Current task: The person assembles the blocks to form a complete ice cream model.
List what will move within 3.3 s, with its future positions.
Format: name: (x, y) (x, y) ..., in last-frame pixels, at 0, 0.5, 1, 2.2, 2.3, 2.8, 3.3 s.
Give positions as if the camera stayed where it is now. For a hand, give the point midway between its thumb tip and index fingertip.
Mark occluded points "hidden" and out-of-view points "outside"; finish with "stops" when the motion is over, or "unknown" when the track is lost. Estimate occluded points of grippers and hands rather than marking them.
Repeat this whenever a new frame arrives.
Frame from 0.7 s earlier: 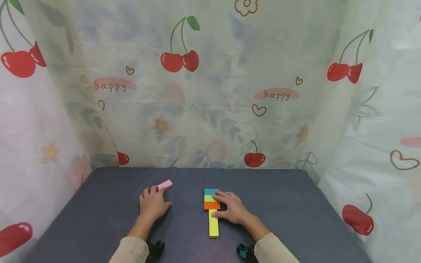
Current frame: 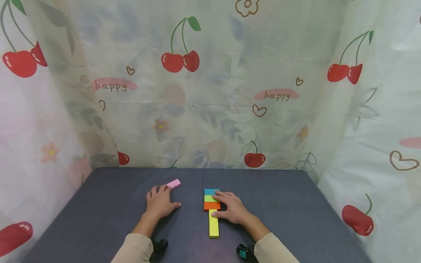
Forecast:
pink rectangular block: (173, 185) (183, 185) hidden (198, 187) (200, 187) (204, 185) (208, 186)
left hand: (177, 193) (186, 193) unknown

